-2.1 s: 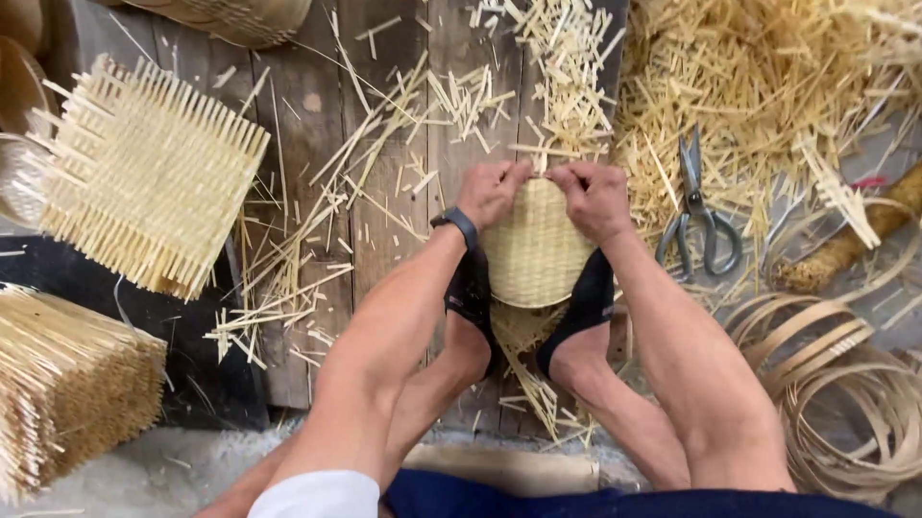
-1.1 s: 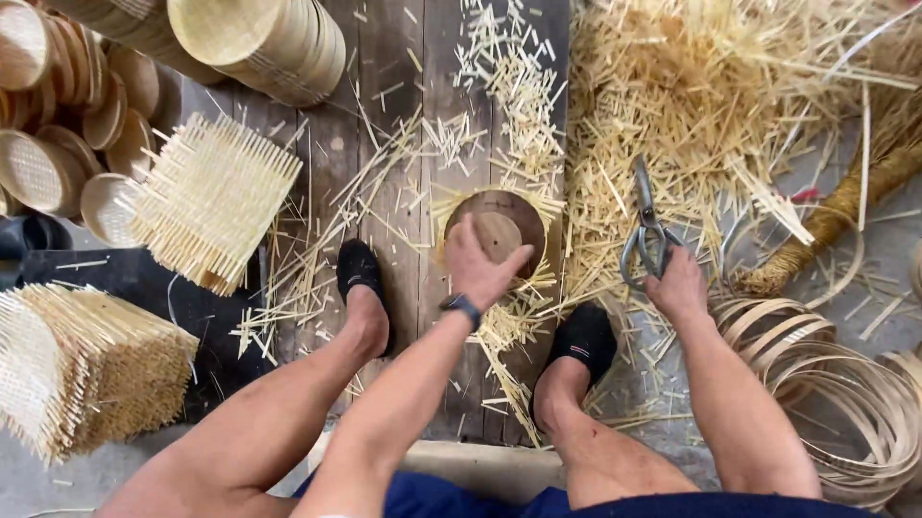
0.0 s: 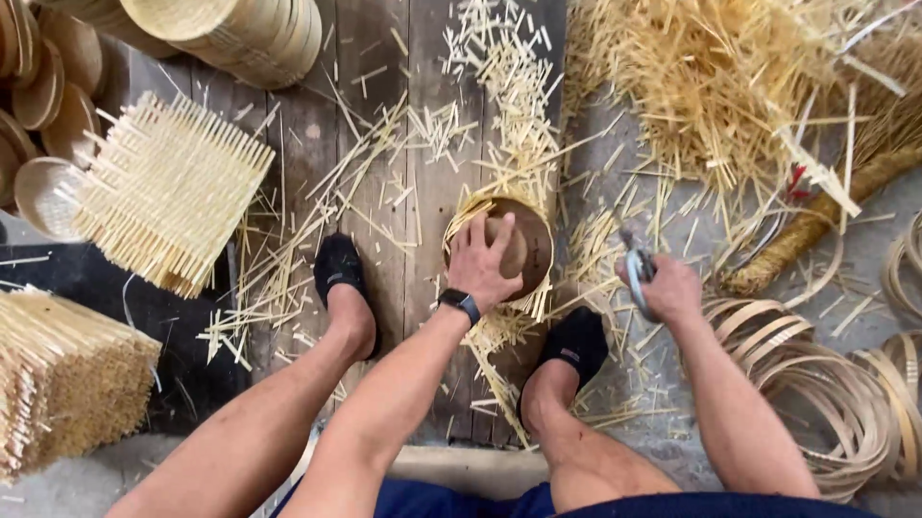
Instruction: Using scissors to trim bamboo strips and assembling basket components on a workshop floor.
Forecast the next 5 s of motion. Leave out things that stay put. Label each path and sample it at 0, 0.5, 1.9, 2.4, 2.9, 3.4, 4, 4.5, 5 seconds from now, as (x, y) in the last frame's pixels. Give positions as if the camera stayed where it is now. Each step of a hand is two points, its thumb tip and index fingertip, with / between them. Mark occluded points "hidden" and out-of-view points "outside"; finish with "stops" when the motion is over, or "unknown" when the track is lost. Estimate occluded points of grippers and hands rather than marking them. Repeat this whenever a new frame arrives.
metal scissors: (635, 266) (582, 256) (595, 245) (589, 236) (594, 234) (581, 242) (587, 240) (585, 234) (591, 240)
left hand: (516, 274)/(505, 212) (517, 274)/(509, 213) (534, 279)/(493, 217) (531, 275)/(498, 210) (525, 284)/(514, 214) (519, 291)/(526, 227) (528, 289)/(523, 222) (524, 287)/(521, 219) (513, 283)/(524, 224)
right hand: (617, 272)/(646, 282) (599, 276)/(617, 264) (594, 268)/(630, 246) (590, 260)/(625, 237) (597, 263)/(634, 241) (597, 254)/(623, 240) (578, 256)/(614, 243) (601, 251)/(619, 242) (606, 251)/(626, 259)

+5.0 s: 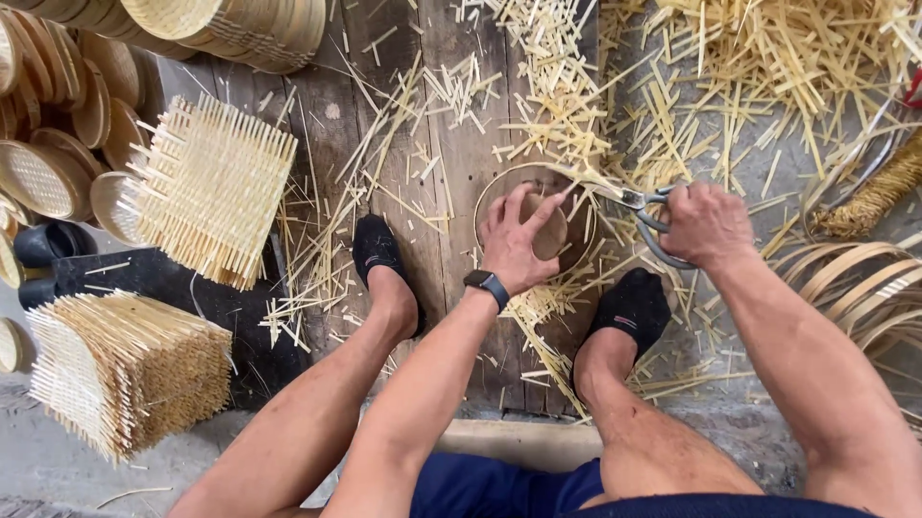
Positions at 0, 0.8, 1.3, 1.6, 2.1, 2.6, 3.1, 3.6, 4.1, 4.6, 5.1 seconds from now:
metal scissors: (637, 203) (717, 201) stops
round wooden mold: (539, 220) (543, 238) (544, 234) (540, 236) (546, 214) (556, 225) (631, 243) (689, 258) (713, 296) (682, 275) (584, 244)
round woven bamboo tray: (536, 220) (547, 230) (549, 229) (543, 234) (550, 216) (542, 217) (514, 218) (539, 173) outside (195, 1) (195, 1)
left hand: (552, 257)/(558, 192) (553, 166)/(544, 163) (568, 162)/(558, 169) (487, 211)/(482, 219) (504, 235)/(508, 228) (516, 242)/(514, 241) (464, 188)/(475, 182) (536, 244)/(547, 217) (235, 53)/(238, 35) (289, 52)/(245, 17) (457, 203)/(447, 179)
right hand: (661, 210)/(686, 216) (622, 225)/(636, 207) (600, 221)/(607, 220) (594, 244)/(594, 245) (601, 247)/(592, 246) (597, 245)/(626, 217) (690, 251)/(643, 220) (739, 276)/(712, 233) (746, 278)/(728, 244) (722, 272)/(707, 242) (628, 256)/(624, 255)

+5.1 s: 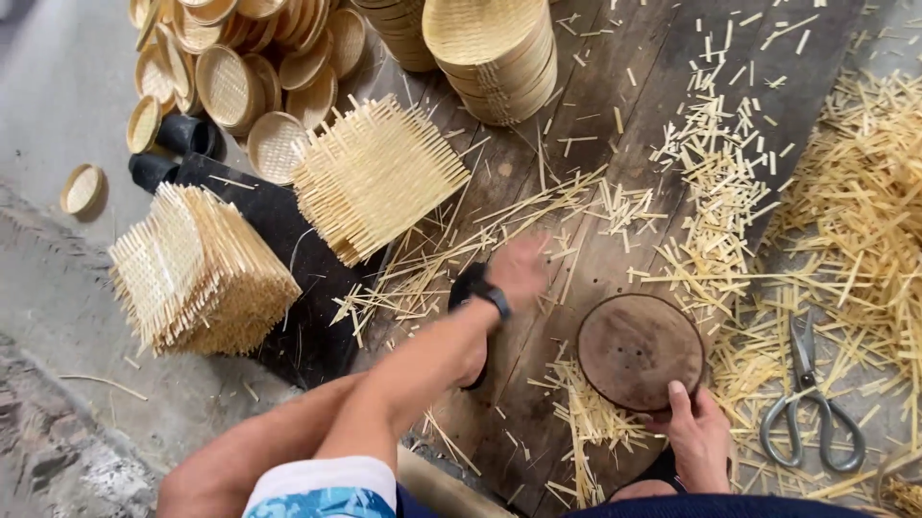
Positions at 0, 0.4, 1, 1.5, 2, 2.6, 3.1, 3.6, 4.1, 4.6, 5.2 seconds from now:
woven bamboo mat: (379, 173) (390, 172) (636, 327) stops
thin bamboo hoop: hidden hidden hidden hidden hidden outside outside outside (631, 491) (637, 467) (668, 447)
left hand: (551, 264)/(551, 241) (408, 197)/(407, 191) (563, 306)/(540, 257) (573, 295)/(569, 284) (565, 274)/(539, 245) (557, 273)/(543, 248) (600, 266)/(586, 230) (810, 380)/(844, 345) outside (637, 451)/(620, 433) (656, 368)/(658, 374)
right hand: (674, 382)/(664, 380) (670, 385)/(655, 392) (667, 353)/(673, 345) (686, 361)/(705, 359) outside outside outside outside outside (701, 443)/(710, 443) (697, 397)/(708, 379)

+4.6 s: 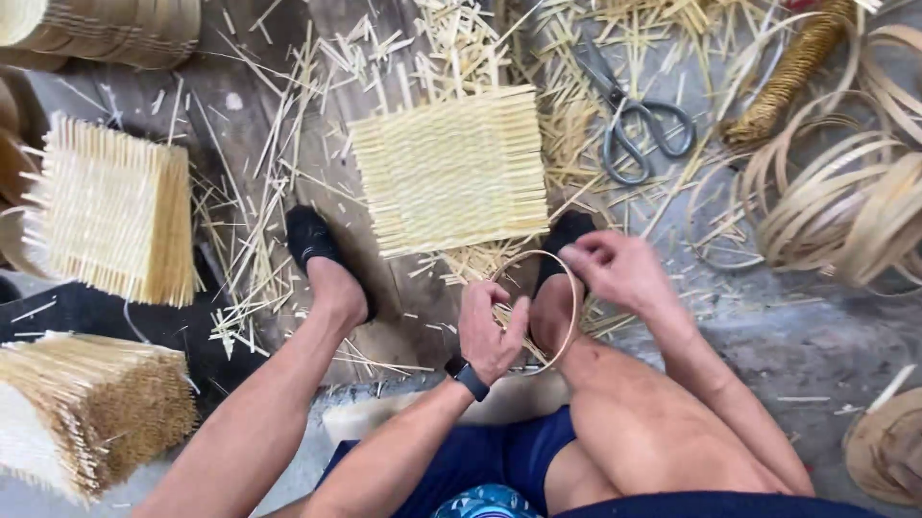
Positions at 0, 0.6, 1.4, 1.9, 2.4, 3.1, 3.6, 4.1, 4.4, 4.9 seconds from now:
woven bamboo mat: (449, 170) (449, 170) (449, 170) (449, 170) (449, 170) (449, 170) (449, 170) (449, 170) (454, 180) (467, 185)
thin bamboo hoop: (533, 312) (505, 300) (491, 271) (468, 187) (445, 189) (456, 190) (462, 188) (459, 203) (464, 177) (476, 185)
left hand: (523, 302)/(502, 297) (461, 237)/(475, 237) (389, 173)/(463, 220) (370, 132)/(376, 163) (372, 174)/(369, 168) (402, 197)/(393, 194) (407, 195)/(396, 190) (401, 209)/(397, 207) (452, 126)/(451, 111) (461, 124)/(462, 118)
right hand: (570, 254)/(582, 245) (492, 243)/(489, 222) (459, 225)/(458, 176) (536, 81)/(526, 136) (497, 163)/(506, 151) (513, 178)/(521, 173) (516, 178)/(526, 171) (517, 194)/(526, 184) (472, 241)/(476, 254) (481, 240)/(485, 228)

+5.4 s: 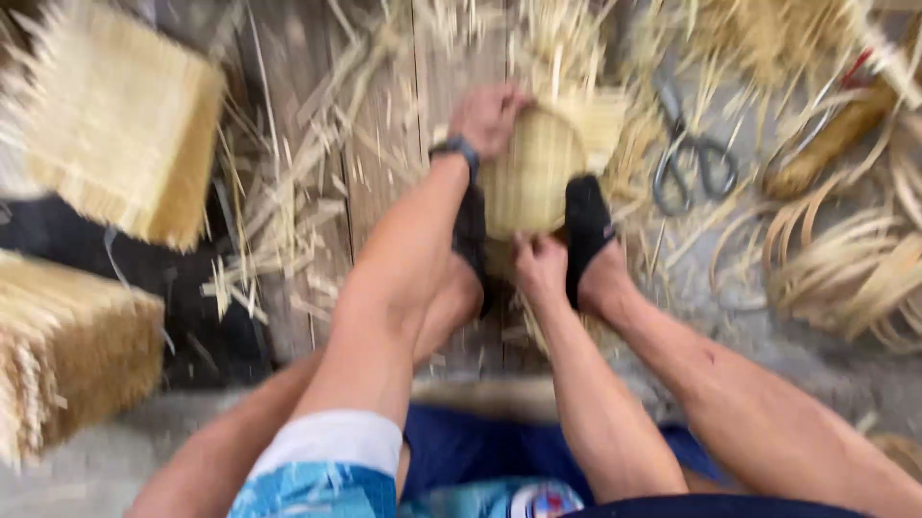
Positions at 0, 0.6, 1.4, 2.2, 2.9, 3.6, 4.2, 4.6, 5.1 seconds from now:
metal scissors: (681, 141) (681, 141) (681, 141) (681, 141) (654, 217) (620, 168) (603, 159) (604, 164) (620, 170)
woven bamboo mat: (530, 170) (515, 151) (526, 186) (557, 135) (592, 142) (563, 150) (562, 158) (567, 154) (574, 159)
thin bamboo hoop: (529, 171) (515, 165) (517, 199) (528, 119) (532, 165) (521, 168) (523, 172) (524, 172) (531, 173)
left hand: (525, 97)/(525, 104) (507, 99)/(511, 100) (476, 104)/(469, 95) (498, 140)/(485, 116) (546, 194)/(542, 111) (542, 197)/(526, 118) (509, 217)/(554, 145) (548, 210)/(546, 136) (531, 224)/(565, 152)
right hand: (516, 225)/(521, 239) (529, 157)/(538, 153) (486, 95)/(487, 99) (798, 176)/(808, 177) (640, 247)/(659, 238) (624, 182)/(649, 168) (620, 177)/(636, 166) (600, 188)/(639, 171) (625, 186)/(650, 183)

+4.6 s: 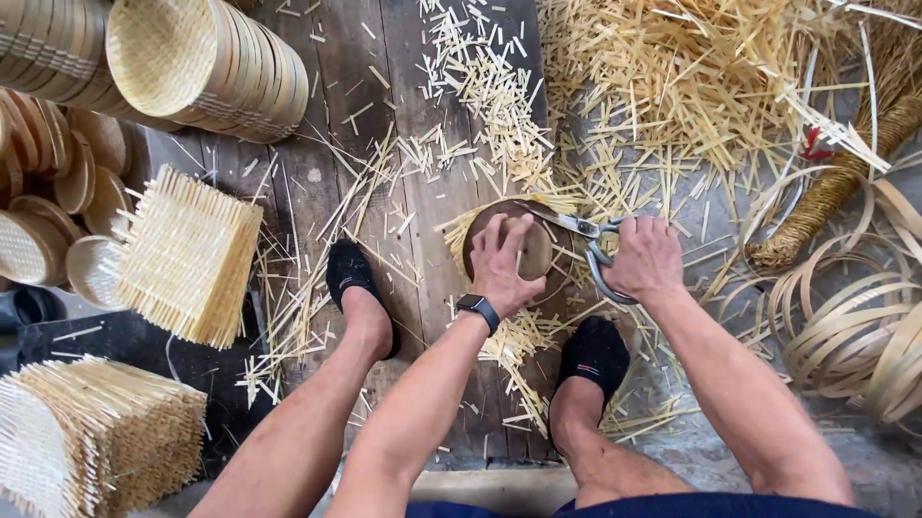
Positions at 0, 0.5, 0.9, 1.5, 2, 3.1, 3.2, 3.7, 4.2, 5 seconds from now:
metal scissors: (594, 235) (615, 238) (602, 232) (606, 236) (610, 233) (606, 230) (613, 237) (623, 240) (624, 228) (668, 220)
round wooden mold: (516, 248) (525, 249) (524, 250) (521, 247) (519, 248) (525, 249) (523, 251) (521, 248) (516, 250) (529, 265)
woven bamboo mat: (509, 242) (518, 244) (518, 245) (516, 244) (516, 245) (523, 245) (520, 249) (518, 246) (512, 248) (530, 261)
thin bamboo hoop: (511, 249) (519, 250) (520, 251) (516, 245) (516, 246) (523, 245) (520, 249) (518, 246) (512, 248) (530, 261)
left hand: (540, 282)/(527, 217) (525, 295)/(546, 229) (512, 303)/(560, 248) (532, 290)/(534, 224) (521, 293)/(537, 234) (545, 275)/(510, 215) (544, 274)/(511, 212) (542, 272)/(500, 212) (524, 289)/(509, 217) (518, 208)/(514, 210)
right hand: (598, 256)/(637, 237) (627, 252)/(656, 246) (624, 250)/(644, 236) (630, 255)/(647, 243) (624, 246)/(648, 231) (620, 252)/(643, 236) (636, 247)/(652, 244) (626, 264)/(672, 241) (631, 249)/(660, 250) (593, 257)/(602, 241)

